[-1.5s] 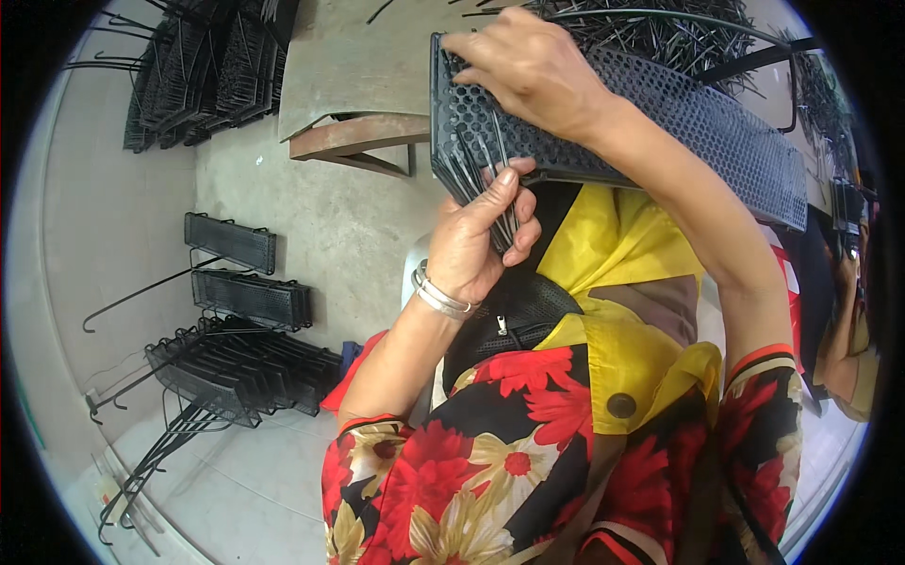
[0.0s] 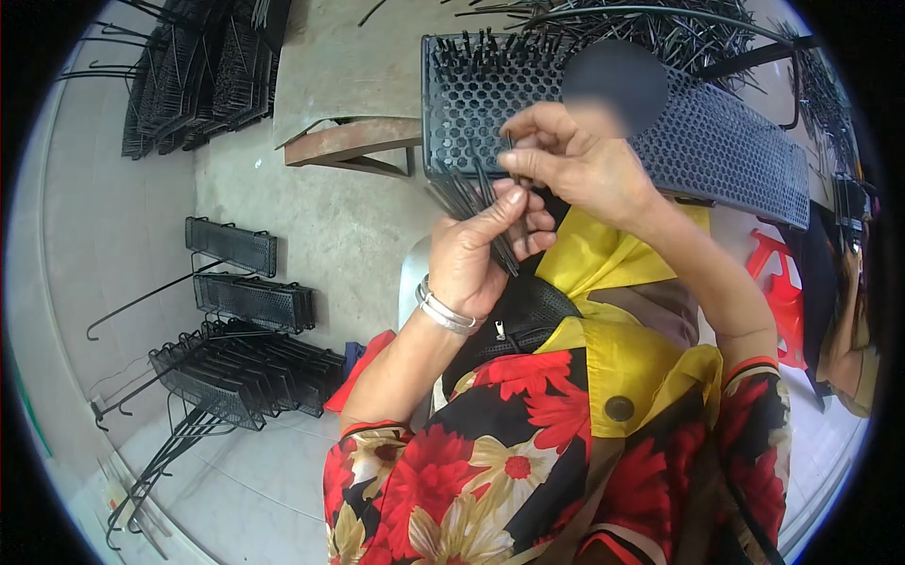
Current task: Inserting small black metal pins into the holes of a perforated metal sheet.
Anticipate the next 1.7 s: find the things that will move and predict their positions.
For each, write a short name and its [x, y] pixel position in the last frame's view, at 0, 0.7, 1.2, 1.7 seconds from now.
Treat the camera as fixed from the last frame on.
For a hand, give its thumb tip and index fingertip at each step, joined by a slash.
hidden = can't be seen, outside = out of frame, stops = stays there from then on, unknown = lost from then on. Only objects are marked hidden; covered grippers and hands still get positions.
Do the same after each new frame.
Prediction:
single black metal pin: [512, 153] [483, 53] hidden hidden
single black metal pin: hidden [493, 161] [516, 161] [560, 43]
left hand: [512, 194]/[519, 187] [493, 185]/[518, 182] [511, 192]/[534, 186] [511, 190]/[532, 180]
right hand: [514, 144]/[511, 126] [521, 70]/[503, 52] [510, 144]/[512, 127] [603, 34]/[599, 19]

